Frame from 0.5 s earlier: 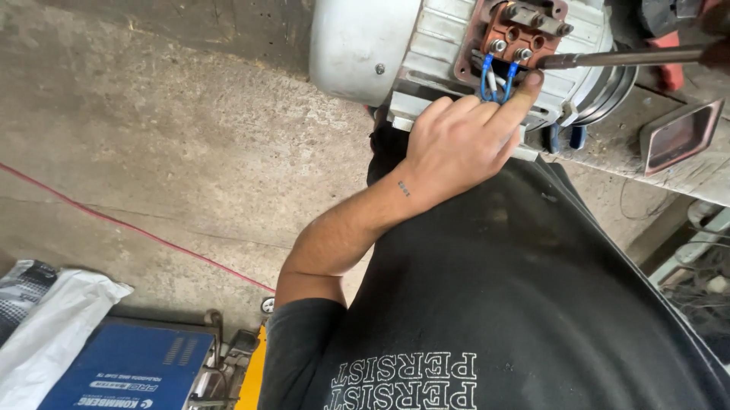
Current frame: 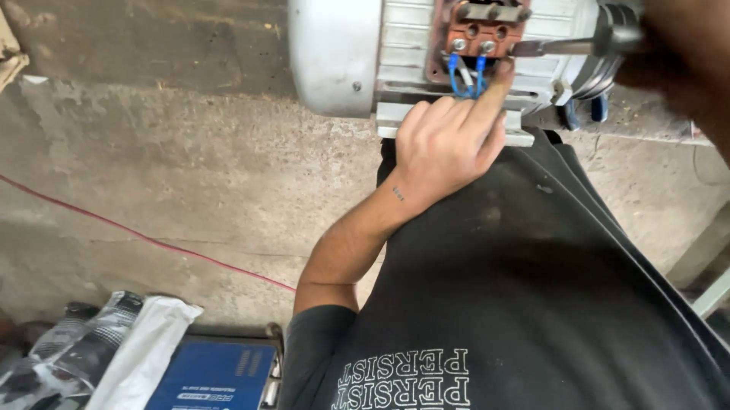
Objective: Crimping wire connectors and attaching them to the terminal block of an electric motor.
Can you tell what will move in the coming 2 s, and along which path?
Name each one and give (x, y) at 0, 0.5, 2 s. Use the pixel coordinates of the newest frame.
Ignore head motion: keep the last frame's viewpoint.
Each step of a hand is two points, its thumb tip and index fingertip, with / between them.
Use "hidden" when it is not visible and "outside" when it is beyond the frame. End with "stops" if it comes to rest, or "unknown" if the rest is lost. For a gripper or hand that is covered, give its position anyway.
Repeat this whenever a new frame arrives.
left hand: (501, 110)/(508, 70) (452, 107)/(458, 77) (642, 92)/(642, 96)

